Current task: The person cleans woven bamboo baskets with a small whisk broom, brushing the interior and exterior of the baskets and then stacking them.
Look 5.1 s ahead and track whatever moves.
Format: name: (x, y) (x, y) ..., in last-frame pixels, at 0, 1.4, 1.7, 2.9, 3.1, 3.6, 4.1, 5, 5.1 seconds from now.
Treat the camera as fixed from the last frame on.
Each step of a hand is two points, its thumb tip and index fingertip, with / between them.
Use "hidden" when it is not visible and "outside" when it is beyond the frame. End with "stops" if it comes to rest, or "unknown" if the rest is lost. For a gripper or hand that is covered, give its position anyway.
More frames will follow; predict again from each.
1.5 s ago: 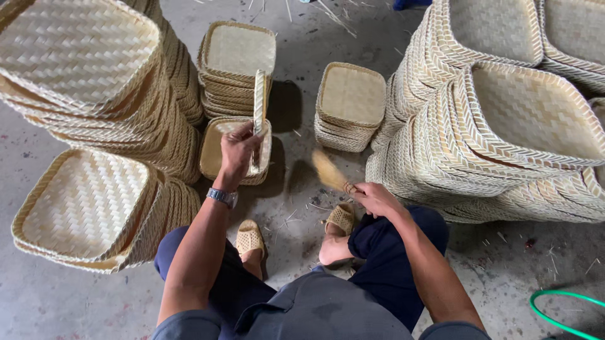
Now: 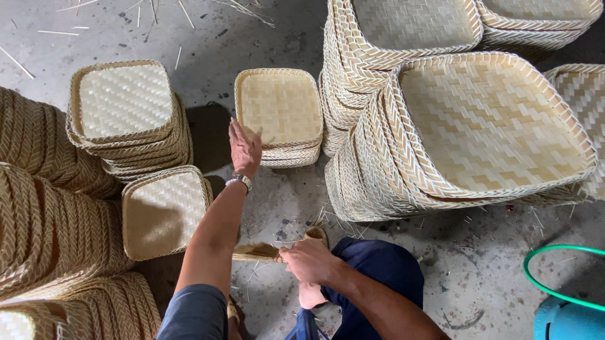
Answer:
small straw whisk broom: (265, 253) (260, 236) (279, 170) (162, 249) (220, 239) (170, 259) (276, 221) (174, 290) (206, 246)
small square woven bamboo basket: (124, 100) (129, 130) (168, 194) (218, 206) (196, 207) (192, 204) (158, 215) (211, 230) (227, 242)
left hand: (256, 134)/(231, 119) (168, 165)/(170, 161) (214, 251)/(219, 237) (150, 239)/(159, 227) (126, 242)/(135, 231) (123, 247)/(128, 231) (91, 252)/(96, 239) (188, 248)/(196, 236) (187, 244)/(191, 235)
right hand: (288, 268)/(289, 257) (287, 255)/(292, 246) (271, 223)/(285, 221) (211, 280)/(205, 264) (264, 248)/(261, 245) (199, 278)/(200, 253) (306, 245)/(295, 231) (222, 314)/(226, 296) (237, 289)/(246, 269)

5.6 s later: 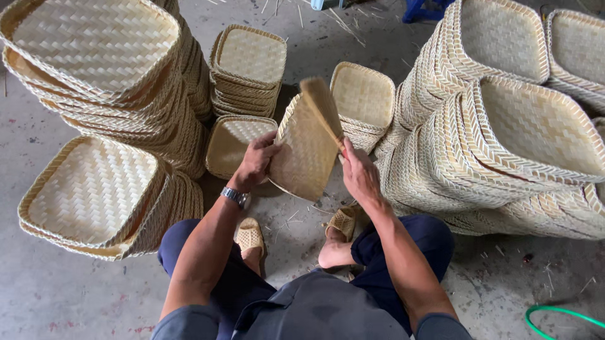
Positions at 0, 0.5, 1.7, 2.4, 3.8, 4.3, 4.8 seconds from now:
small straw whisk broom: (325, 115) (338, 137) (308, 178) (299, 152) (317, 191) (317, 196) (314, 198)
small square woven bamboo basket: (304, 146) (291, 119) (293, 118) (278, 108) (363, 91) stops
left hand: (281, 146)/(288, 135) (268, 134)/(271, 117) (263, 136)/(270, 126) (270, 132)/(274, 121) (345, 113)/(346, 90) (307, 98)/(295, 80) (264, 96)/(265, 91)
right hand: (342, 161)/(342, 140) (350, 171)/(348, 163) (336, 194)/(330, 192) (327, 184)/(320, 177) (336, 207)/(336, 203) (336, 208)/(331, 197) (338, 215)/(336, 206)

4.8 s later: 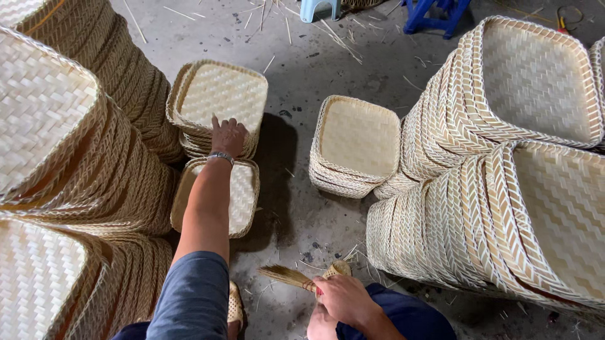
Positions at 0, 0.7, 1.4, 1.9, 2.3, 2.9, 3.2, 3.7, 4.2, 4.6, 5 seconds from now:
small straw whisk broom: (293, 278) (357, 190) (399, 200) (245, 193) (290, 176) (305, 180) (283, 254) (373, 167) (260, 227) (286, 190) (246, 252)
small square woven bamboo basket: (222, 96) (251, 184) (284, 241) (254, 215) (237, 202) (239, 209) (246, 201) (268, 246) (253, 229) (256, 234) (245, 205)
left hand: (239, 135)/(240, 129) (270, 243)/(278, 232) (211, 215)/(230, 212) (195, 214)/(203, 189) (174, 211)/(175, 183) (185, 215)/(179, 187) (181, 200)/(188, 178) (200, 217)/(212, 200) (260, 225)/(258, 224) (237, 236)/(239, 212) (216, 225)/(218, 201)
right hand: (322, 304)/(320, 287) (341, 247)/(347, 243) (348, 264)/(362, 254) (274, 246)/(278, 227) (325, 231)/(325, 215) (324, 213)/(322, 211) (327, 272)/(329, 276) (341, 234)/(352, 218) (270, 288)/(288, 274) (328, 238)/(322, 219) (295, 296)/(288, 278)

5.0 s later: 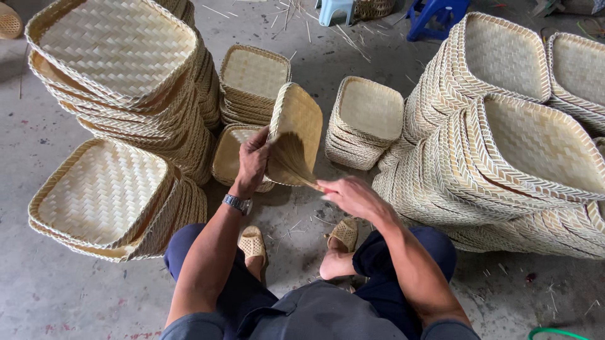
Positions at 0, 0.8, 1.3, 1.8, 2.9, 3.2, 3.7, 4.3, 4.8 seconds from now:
small straw whisk broom: (293, 164) (321, 161) (323, 201) (331, 203) (320, 200) (325, 201) (314, 205) (358, 138) (413, 149)
small square woven bamboo basket: (295, 130) (274, 116) (267, 122) (319, 98) (375, 102) (375, 107) stops
small square woven bamboo basket: (255, 72) (255, 72) (255, 72) (255, 72) (255, 72) (255, 72) (255, 72) (269, 115) (328, 166)
left hand: (275, 139)/(276, 125) (248, 128)/(247, 115) (263, 137)/(261, 122) (320, 136)/(324, 133) (359, 126)/(364, 128) (334, 124)/(337, 113) (265, 105)/(267, 90) (283, 155)/(285, 151) (326, 202)/(327, 169)
right hand: (327, 196)/(321, 188) (349, 178)/(344, 172) (349, 215)/(343, 216) (353, 217)/(352, 212) (339, 217)/(341, 213) (344, 213)/(343, 207) (337, 220)/(333, 204) (348, 180)/(360, 185) (371, 189)/(379, 187)

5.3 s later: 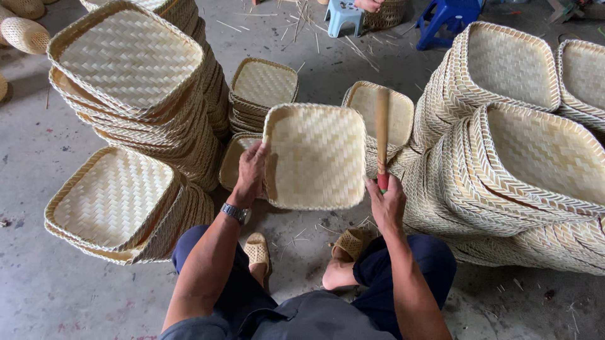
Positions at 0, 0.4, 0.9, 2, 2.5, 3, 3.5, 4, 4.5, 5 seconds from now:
small straw whisk broom: (383, 135) (275, 141) (315, 160) (381, 106) (344, 137) (308, 138) (348, 142) (291, 181) (312, 171) (335, 188)
small square woven bamboo basket: (315, 157) (300, 144) (282, 129) (307, 169) (302, 175) (293, 171) (291, 153) (285, 132) (267, 125) (264, 135)
left hand: (265, 144)/(273, 141) (261, 141)/(264, 131) (244, 134)/(246, 122) (264, 144)/(269, 137) (301, 158)/(297, 150) (291, 163)/(294, 151) (266, 154)/(273, 142) (259, 139)/(263, 129) (241, 134)/(242, 124) (254, 137)/(251, 132)
right hand: (367, 181)/(379, 183) (299, 172)/(296, 161) (336, 187)/(334, 187) (369, 158)/(373, 150) (331, 185)/(342, 186) (340, 184)/(338, 163) (372, 179)/(370, 163) (323, 209)/(316, 198) (331, 193)/(326, 182) (346, 202)/(341, 197)

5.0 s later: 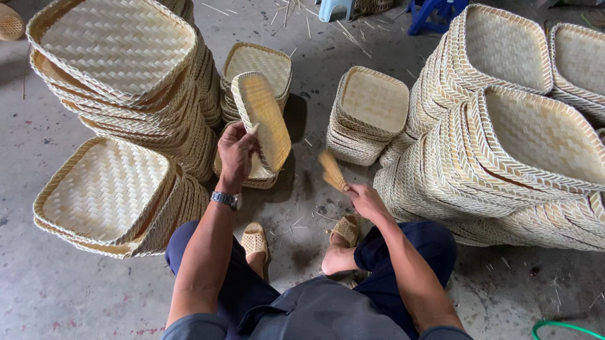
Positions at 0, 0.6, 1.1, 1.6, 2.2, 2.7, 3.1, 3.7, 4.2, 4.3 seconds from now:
small straw whisk broom: (335, 174) (326, 190) (324, 186) (324, 188) (332, 194) (326, 195) (319, 200) (317, 204) stops
small square woven bamboo basket: (262, 122) (344, 72) (380, 82) (377, 87) stops
small square woven bamboo basket: (258, 65) (258, 65) (258, 65) (258, 65) (258, 65) (258, 65) (258, 65) (258, 65) (259, 81) (259, 96)
left hand: (251, 125)/(248, 120) (331, 112)/(339, 111) (365, 113)/(368, 114) (355, 104)/(346, 80) (335, 104)/(327, 96) (323, 101)/(309, 94) (269, 110)/(264, 91) (266, 102)/(266, 88) (272, 118)/(273, 109) (269, 138)/(274, 130)
right hand: (345, 188)/(340, 183) (350, 203)/(350, 202) (340, 204)/(341, 198) (340, 205)/(342, 200) (339, 207)/(340, 200) (346, 207)/(342, 201) (343, 212)/(339, 202) (343, 219)/(338, 204) stops

